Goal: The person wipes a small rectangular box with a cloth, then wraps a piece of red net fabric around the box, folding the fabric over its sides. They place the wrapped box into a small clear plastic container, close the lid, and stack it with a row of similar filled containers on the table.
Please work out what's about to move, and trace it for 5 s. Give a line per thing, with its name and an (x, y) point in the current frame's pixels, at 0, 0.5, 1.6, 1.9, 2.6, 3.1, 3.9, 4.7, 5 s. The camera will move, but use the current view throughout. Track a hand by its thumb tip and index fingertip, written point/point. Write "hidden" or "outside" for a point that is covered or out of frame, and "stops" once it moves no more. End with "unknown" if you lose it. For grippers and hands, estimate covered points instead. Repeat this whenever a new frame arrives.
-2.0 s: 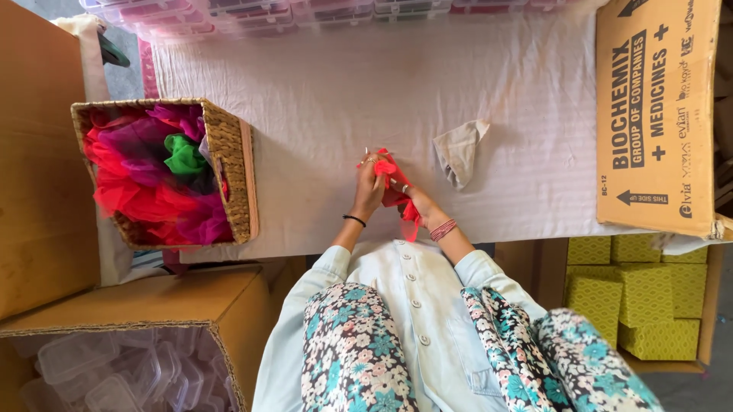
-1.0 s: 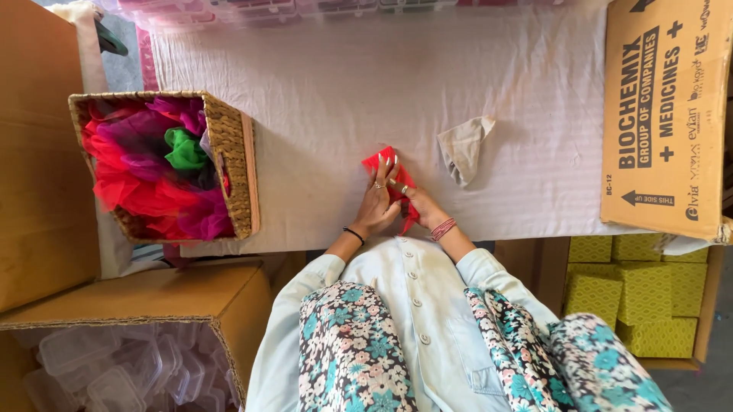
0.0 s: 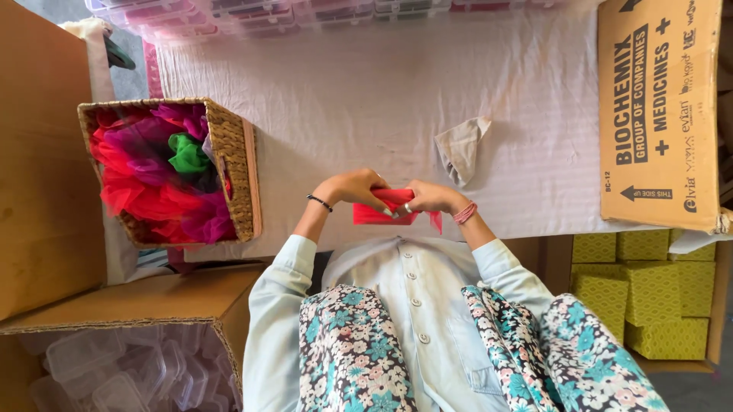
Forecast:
small box wrapped in red net fabric: (384, 207) (382, 200) (389, 191) (389, 185) (394, 188) (381, 190) (373, 182) (378, 181) (371, 178)
left hand: (385, 215)/(388, 198) (388, 205)/(383, 197) (399, 193)/(394, 184) (391, 189)/(385, 184) (402, 194)/(388, 186) (384, 183)/(381, 178) (375, 175)/(375, 170) (375, 169)/(378, 165) (365, 167)/(372, 165)
right hand: (398, 214)/(401, 213) (398, 202)/(409, 196) (412, 170)/(418, 162) (419, 160)/(424, 143) (400, 159)/(394, 156) (399, 182)/(380, 165) (380, 178)/(380, 174) (396, 172)/(388, 164) (385, 184)/(374, 178)

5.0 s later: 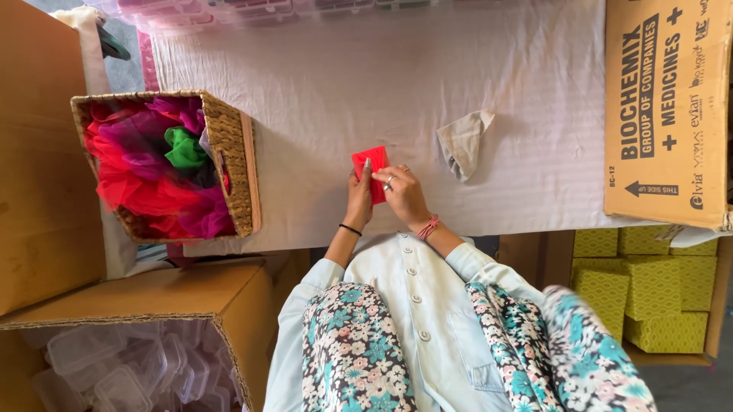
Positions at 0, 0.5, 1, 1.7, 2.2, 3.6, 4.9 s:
small box wrapped in red net fabric: (372, 174) (364, 175) (398, 135) (399, 111) (380, 121) stops
off-white wiping cloth: (463, 143) (463, 143) (463, 143) (463, 143) (463, 143) (379, 188) (403, 234)
left hand: (366, 162)/(373, 160) (329, 158)/(370, 159) (376, 130)/(367, 112) (384, 103)/(372, 96) (379, 114)/(354, 100) outside outside
right hand: (387, 180)/(375, 174) (379, 202)/(369, 180) (414, 140)/(411, 130) (417, 107)/(417, 100) (422, 118)/(439, 108) (373, 201)/(371, 195) (413, 233)/(409, 223)

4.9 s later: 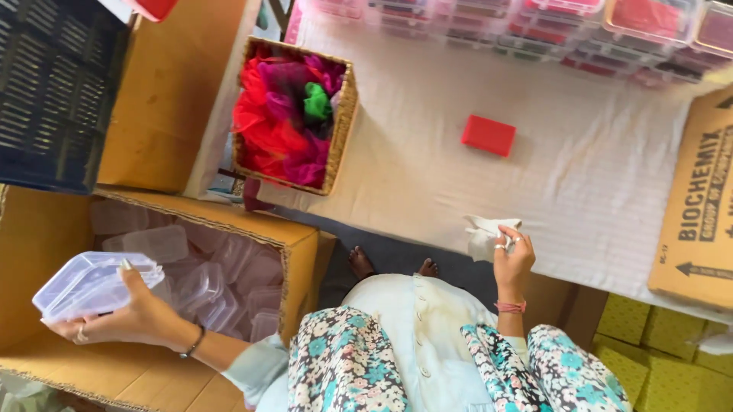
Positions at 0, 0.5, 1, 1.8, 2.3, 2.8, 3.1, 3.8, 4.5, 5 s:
off-white wiping cloth: (489, 236) (557, 218) (545, 206) (487, 213) (509, 147) (513, 141) (508, 147) (518, 136) (591, 128) (519, 121)
clear plastic container with hinged lid: (97, 286) (475, 181) (535, 177) (501, 153) (533, 111) (522, 102) (530, 111) (522, 108) (521, 132) (514, 104)
left hand: (130, 278)/(54, 319) (448, 184)/(446, 173) (468, 151)/(485, 152) (483, 159)/(484, 171) (507, 99)/(506, 118) (500, 100)/(512, 110) (506, 104)/(515, 118) (500, 112)/(513, 123) (490, 122)/(501, 123) (487, 103)/(512, 106)
right hand: (501, 237)/(501, 227) (578, 233)/(609, 209) (516, 206)/(513, 186) (505, 209)/(502, 197) (526, 150)/(522, 128) (535, 144)/(536, 128) (518, 152)/(521, 134) (515, 146)/(515, 143) (590, 136)/(596, 125) (518, 149)/(525, 119)

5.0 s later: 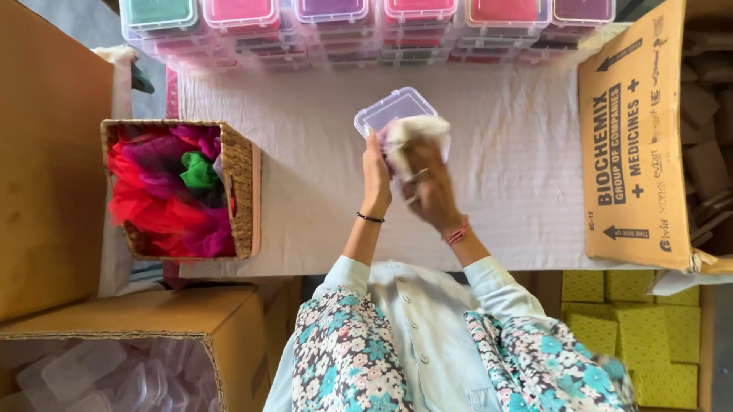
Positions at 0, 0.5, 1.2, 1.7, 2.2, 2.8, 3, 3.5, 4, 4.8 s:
off-white wiping cloth: (412, 135) (432, 100) (398, 156) (409, 125) (423, 115) (395, 142) (417, 132) (431, 128) (440, 102) (423, 158)
clear plastic container with hinged lid: (397, 124) (405, 136) (408, 129) (433, 130) (391, 142) (396, 130) (386, 136) (394, 131) (393, 128) (406, 140)
left hand: (370, 130)/(398, 124) (379, 145)/(411, 148) (337, 140)/(392, 126) (366, 148)/(397, 151) (359, 144)/(395, 142) (343, 139)/(392, 132) (353, 137)/(382, 127) (364, 143)/(389, 131) (369, 140)/(397, 122) (357, 147)/(387, 131)
right hand: (408, 172)/(406, 141) (421, 135)/(419, 106) (405, 187)/(401, 172) (411, 167)/(409, 148) (412, 159)/(405, 126) (397, 173)/(394, 149) (411, 178)/(407, 159) (430, 150)/(441, 121) (416, 151)/(433, 117) (440, 146)/(433, 134)

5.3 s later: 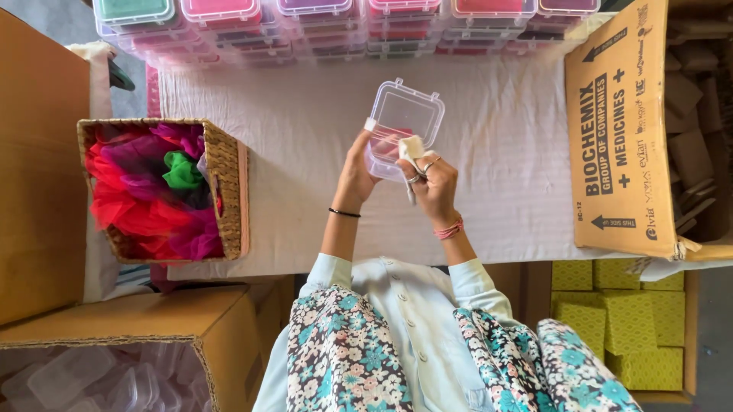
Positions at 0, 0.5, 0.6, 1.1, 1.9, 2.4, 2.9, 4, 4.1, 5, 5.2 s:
off-white wiping cloth: (411, 157) (398, 130) (396, 130) (408, 164) (397, 162) (388, 170) (396, 170) (404, 115) (402, 108) (471, 122) (363, 136)
clear plastic container with hinged lid: (401, 135) (419, 135) (425, 140) (422, 143) (416, 138) (419, 147) (411, 139) (414, 149) (408, 145) (356, 141) (315, 127)
left hand: (367, 131)/(384, 126) (394, 140)/(397, 142) (391, 142)/(402, 139) (390, 141)/(395, 140) (379, 139)/(389, 138) (381, 141)/(390, 149) (379, 138)/(391, 139) (375, 141)/(391, 139) (377, 139)/(388, 128) (308, 129)/(321, 118) (290, 134)/(299, 126)
right hand: (402, 161)/(417, 172) (405, 161)/(396, 149) (405, 172)/(391, 156) (408, 182)/(404, 166) (402, 166)/(400, 152) (394, 180)/(386, 167) (401, 177)/(395, 160) (399, 152)/(386, 129) (403, 142)/(393, 121) (502, 127)/(509, 111) (494, 142)/(501, 133)

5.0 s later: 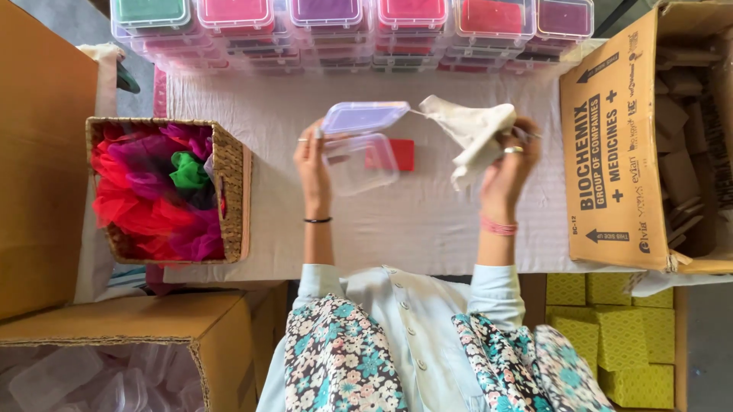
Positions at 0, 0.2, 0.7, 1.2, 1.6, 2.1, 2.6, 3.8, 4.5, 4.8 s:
small box wrapped in red net fabric: (392, 154) (392, 154) (392, 154) (392, 154) (392, 154) (392, 128) (400, 87) (397, 222) stops
off-white wiping cloth: (473, 132) (367, 142) (397, 214) (470, 209) (502, 140) (489, 142) stops
clear plastic container with hinged lid: (361, 147) (321, 132) (368, 187) (379, 211) (390, 212) (400, 216) (400, 216) (400, 216) (404, 227) (405, 226)
left hand: (316, 134)/(328, 123) (298, 138)/(306, 130) (354, 164)/(359, 162) (358, 198)/(360, 192) (363, 197)/(372, 196) (369, 156)/(362, 153) (380, 139)/(372, 127) (380, 240)/(368, 226) (383, 231)/(363, 215) (386, 235)/(365, 216)
right hand: (505, 135)/(512, 121) (497, 150)/(504, 142) (417, 179)/(401, 170) (486, 148)/(475, 158) (490, 162)/(511, 149) (421, 157)/(422, 154) (419, 143)/(424, 125) (412, 244)/(423, 227) (412, 244)/(426, 226) (411, 239)/(436, 218)

